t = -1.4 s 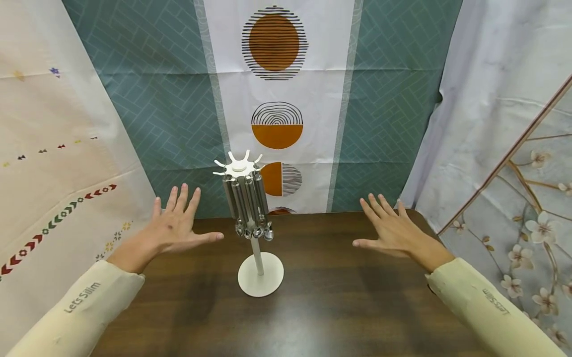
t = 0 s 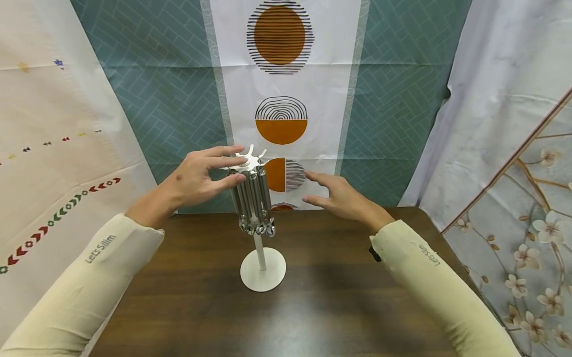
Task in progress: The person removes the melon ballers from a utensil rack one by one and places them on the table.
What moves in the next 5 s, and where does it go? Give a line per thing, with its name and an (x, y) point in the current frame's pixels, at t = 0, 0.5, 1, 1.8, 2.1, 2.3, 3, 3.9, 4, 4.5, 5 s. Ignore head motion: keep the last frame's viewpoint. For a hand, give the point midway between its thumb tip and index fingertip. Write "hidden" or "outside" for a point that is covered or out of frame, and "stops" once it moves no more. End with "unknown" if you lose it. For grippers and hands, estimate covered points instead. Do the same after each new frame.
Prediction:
small steel melon baller: hidden hidden hidden (263, 188) (270, 183) (272, 181) (295, 202) (301, 224) (300, 226) (301, 238) (302, 249)
right hand: (302, 185) (282, 180) (268, 177) (261, 178) (265, 174) (268, 172) (293, 195) (299, 215) (299, 216) (298, 226) (299, 235)

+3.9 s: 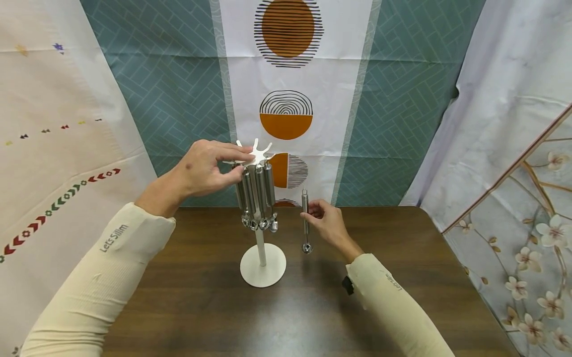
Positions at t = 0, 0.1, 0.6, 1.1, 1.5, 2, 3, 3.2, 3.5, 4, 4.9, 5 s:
small steel melon baller: (306, 221) (305, 223) (304, 235) (305, 246) (302, 250) (303, 254) stops
right hand: (302, 212) (302, 213) (301, 223) (301, 232) (299, 237) (299, 242) (300, 242) (302, 234) (301, 220) (300, 204) (282, 187) (279, 187)

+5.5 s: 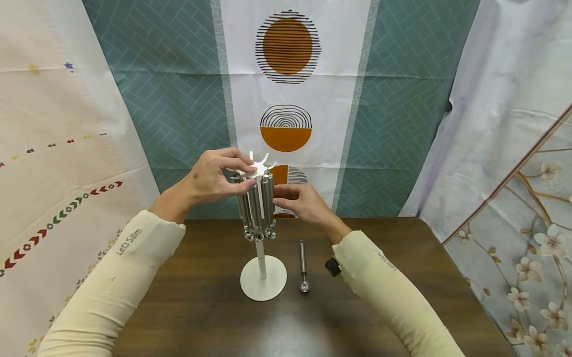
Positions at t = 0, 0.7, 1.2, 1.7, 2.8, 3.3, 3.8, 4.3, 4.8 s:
large steel scoop: (271, 205) (275, 203) (283, 199) (298, 210) (312, 227) (319, 234) (319, 242) (320, 248) (320, 256)
right hand: (268, 197) (270, 194) (278, 193) (294, 205) (309, 221) (316, 228) (317, 234) (319, 239) (317, 244)

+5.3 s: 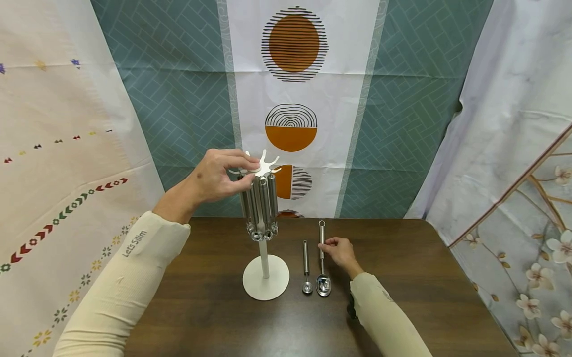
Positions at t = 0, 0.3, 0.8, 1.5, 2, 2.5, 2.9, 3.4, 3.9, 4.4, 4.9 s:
right hand: (320, 247) (320, 250) (318, 255) (317, 259) (317, 244) (311, 225) (309, 214) (298, 201) (275, 199) (269, 200) (278, 195)

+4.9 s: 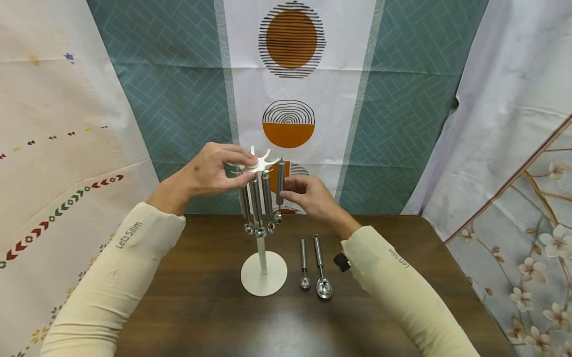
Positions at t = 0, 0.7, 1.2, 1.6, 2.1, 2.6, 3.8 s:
small steel melon baller: (280, 190) (306, 204) (322, 217) (330, 228) (335, 239) (336, 247) (337, 260)
right hand: (276, 191) (303, 206) (319, 218) (328, 228) (334, 237) (335, 245) (335, 257)

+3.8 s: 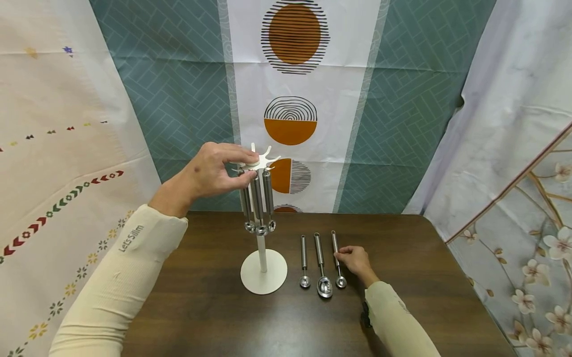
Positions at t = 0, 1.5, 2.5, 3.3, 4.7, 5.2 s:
small steel melon baller: hidden hidden hidden (275, 194) (300, 194) (316, 201)
right hand: (335, 256) (335, 256) (316, 211) (279, 195) (296, 196) (312, 203)

